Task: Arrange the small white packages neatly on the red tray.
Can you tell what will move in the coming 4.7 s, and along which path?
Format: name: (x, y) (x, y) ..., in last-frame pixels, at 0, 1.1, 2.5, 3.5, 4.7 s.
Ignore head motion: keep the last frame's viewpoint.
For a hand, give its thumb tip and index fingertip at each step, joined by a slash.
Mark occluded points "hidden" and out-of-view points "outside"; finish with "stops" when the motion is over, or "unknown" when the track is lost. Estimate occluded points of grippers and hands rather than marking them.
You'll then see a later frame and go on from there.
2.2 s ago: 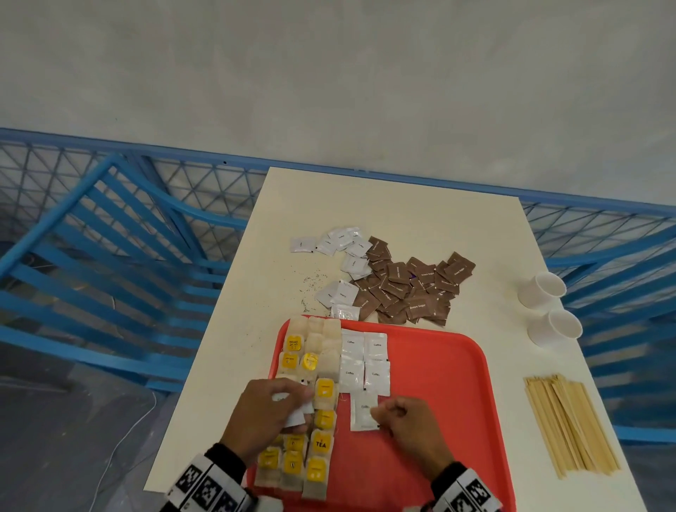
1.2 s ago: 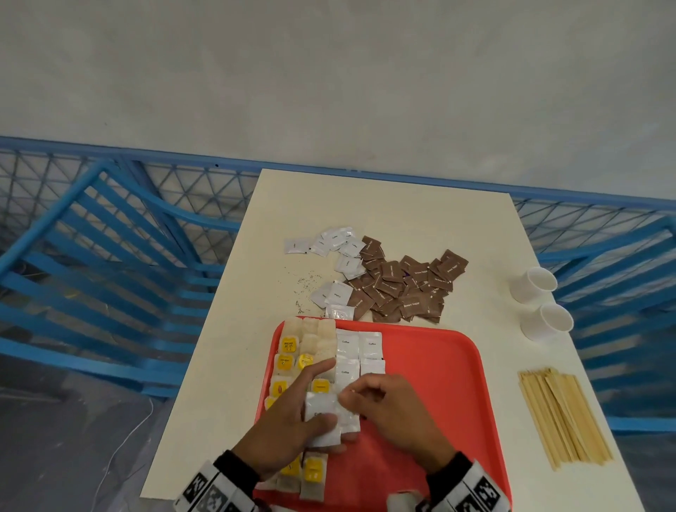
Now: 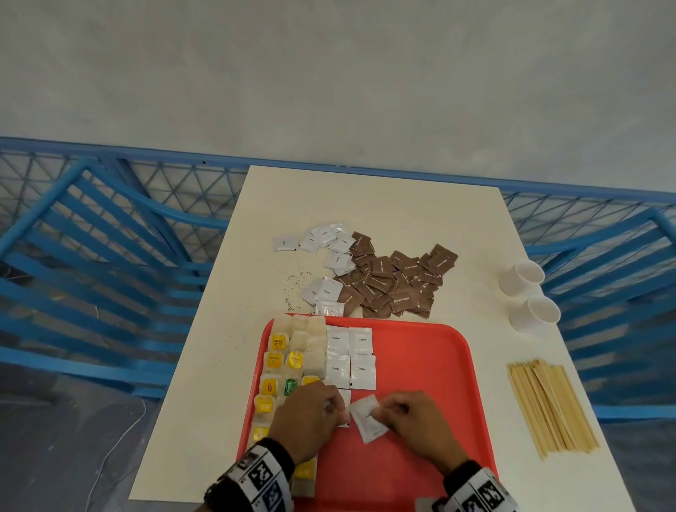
small white packet: (369, 418) (361, 408) stops
small white packet: hidden hidden (340, 393) (334, 446) hidden
left hand: (349, 411)/(347, 409) (329, 411)/(336, 403) (332, 401)/(325, 370) (303, 449)/(301, 443) (322, 282)/(302, 274)
right hand: (372, 413)/(376, 422) (366, 411)/(378, 411) (348, 368)/(349, 369) (343, 438)/(358, 459) (329, 258)/(351, 253)

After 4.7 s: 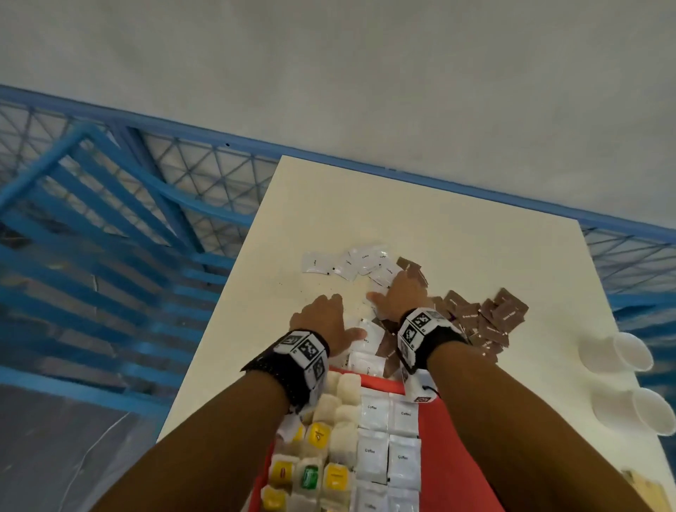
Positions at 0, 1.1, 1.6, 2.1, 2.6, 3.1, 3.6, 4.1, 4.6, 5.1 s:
bunch of white packets: (365, 338) (339, 316) (295, 357) outside outside outside outside outside outside outside
left hand: (362, 329)/(336, 310) (360, 286)/(365, 300) (304, 346)/(311, 338) outside/(377, 510) outside outside outside outside outside outside
right hand: (370, 291)/(397, 287) (343, 314)/(357, 299) (378, 334)/(384, 339) (409, 510)/(414, 496) outside outside outside outside outside outside

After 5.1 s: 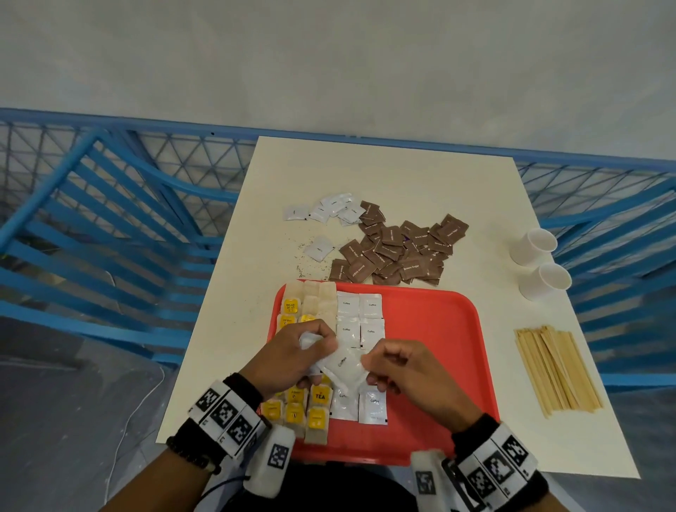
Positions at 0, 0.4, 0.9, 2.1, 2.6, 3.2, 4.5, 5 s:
small white packet: (344, 366) (349, 403) (343, 427) stops
small white packet: hidden hidden hidden (367, 373) (377, 399) (370, 430) stops
small white packet: hidden hidden hidden hidden hidden hidden (356, 369) (351, 324)
bunch of white packets: (312, 344) (329, 368) (288, 382) hidden hidden hidden hidden hidden
left hand: (338, 340)/(332, 351) (352, 372)/(344, 380) (310, 377)/(303, 387) (356, 374)/(347, 384) (364, 377)/(363, 382) (349, 427)/(349, 420) (345, 371)/(328, 383) (319, 319)/(321, 320)
right hand: (362, 358)/(366, 374) (352, 387)/(359, 389) (351, 421)/(362, 427) (376, 361)/(378, 362) (376, 395)/(385, 401) (385, 439)/(394, 438) (348, 351)/(350, 354) (358, 318)/(356, 324)

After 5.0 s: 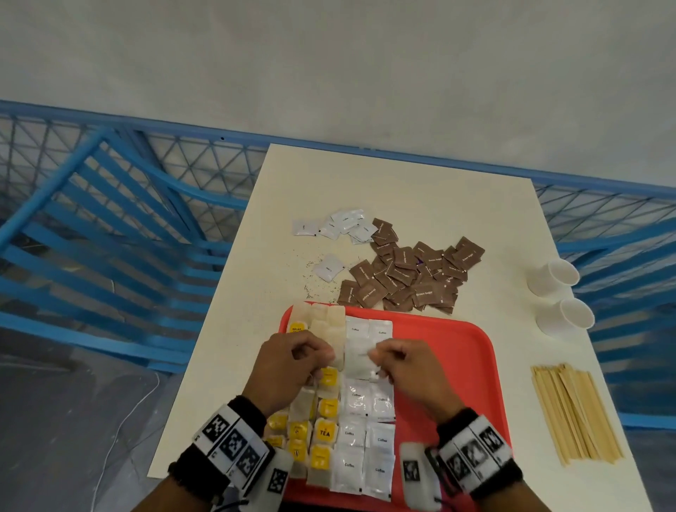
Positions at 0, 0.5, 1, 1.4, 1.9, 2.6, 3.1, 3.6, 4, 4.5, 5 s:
small white packet: (362, 360) (360, 329) stops
bunch of white packets: (345, 225) (345, 225) (345, 225) (339, 223) (327, 238) (330, 259) (333, 259) (326, 263) (345, 254) (381, 316) (377, 386)
left hand: (329, 356)/(331, 358) (307, 368)/(308, 373) (310, 309)/(289, 321) (300, 237)/(299, 237) (307, 234)/(307, 226) (320, 247)/(321, 238) (311, 230)/(300, 236) (276, 252)/(283, 252) (358, 247)/(362, 255) (388, 325)/(383, 309) (386, 409)/(382, 384)
right hand: (370, 355)/(368, 362) (371, 327)/(372, 337) (380, 283)/(378, 292) (364, 226)/(361, 221) (331, 235)/(338, 229) (331, 270)/(339, 252) (330, 267)/(342, 251) (319, 270)/(327, 260) (329, 248)/(337, 241) (384, 312)/(373, 299) (390, 355)/(376, 353)

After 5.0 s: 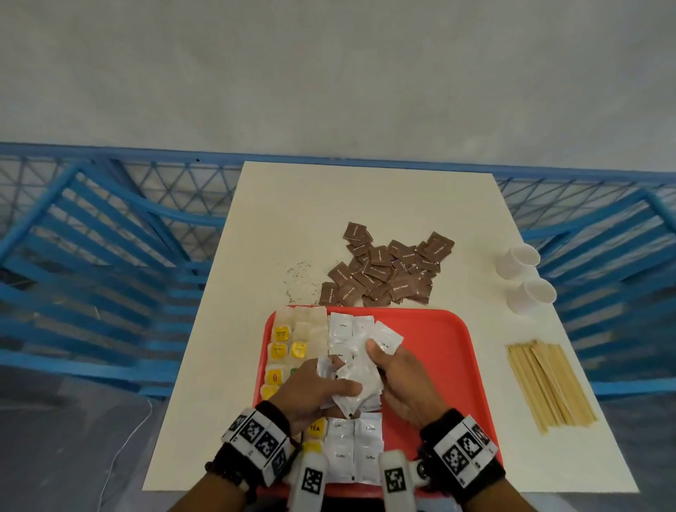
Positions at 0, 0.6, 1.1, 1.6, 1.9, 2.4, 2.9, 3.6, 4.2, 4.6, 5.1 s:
small white packet: hidden hidden (350, 411) (332, 346) (359, 311) (377, 327) (365, 324) stops
small white packet: hidden hidden hidden hidden hidden hidden hidden hidden hidden (338, 345) (358, 370)
bunch of white packets: (359, 375) (332, 385) (320, 419) (300, 365) (306, 348) (266, 383) (278, 388) (280, 381) (289, 371) (311, 357) (288, 381)
left hand: (366, 393)/(363, 372) (349, 372)/(356, 360) (352, 425)/(348, 415) (329, 362)/(326, 354) (327, 345)/(328, 338) (288, 385)/(288, 376) (305, 388)/(301, 379) (306, 381)/(306, 370) (305, 357)/(311, 355) (335, 340)/(335, 338) (318, 368)/(306, 381)
right hand: (367, 343)/(355, 344) (346, 367)/(353, 366) (355, 398)/(365, 415) (359, 332)/(357, 343) (363, 313)/(363, 320) (386, 329)/(389, 339) (374, 319)/(377, 322) (376, 327)/(379, 335) (353, 316)/(358, 328) (349, 340)/(354, 361) (361, 369)/(368, 377)

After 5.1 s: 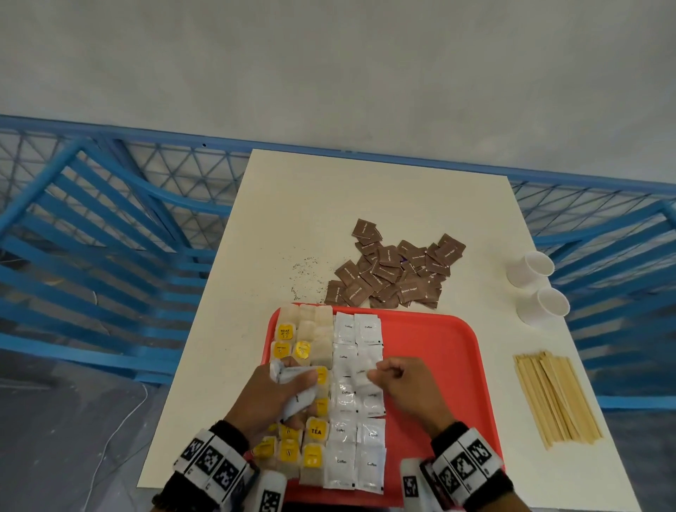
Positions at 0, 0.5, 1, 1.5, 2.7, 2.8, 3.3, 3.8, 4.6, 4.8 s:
small white packet: (364, 375) (346, 359) stops
small white packet: hidden hidden (337, 383) (357, 392) (370, 356) stops
small white packet: hidden hidden hidden hidden (362, 386) (361, 385) (346, 401) (345, 395) hidden hidden
bunch of white packets: (295, 386) (286, 390) (312, 379) (321, 402) (308, 398) (308, 393) (312, 419) (271, 414) (310, 394) (306, 392)
left hand: (325, 373)/(311, 385) (304, 384)/(302, 369) (339, 366)/(332, 361) (349, 401)/(331, 388) (339, 395)/(334, 385) (342, 386)/(337, 386) (345, 417)/(339, 419) (298, 406)/(296, 404) (349, 398)/(342, 384) (346, 397)/(333, 401)
right hand: (368, 375)/(374, 383) (352, 356)/(364, 366) (349, 370)/(355, 373) (366, 386)/(367, 392) (368, 371)/(370, 378) (369, 369)/(370, 376) (353, 396)/(358, 402) (353, 385)/(355, 387) (354, 382)/(363, 394) (357, 372)/(360, 386)

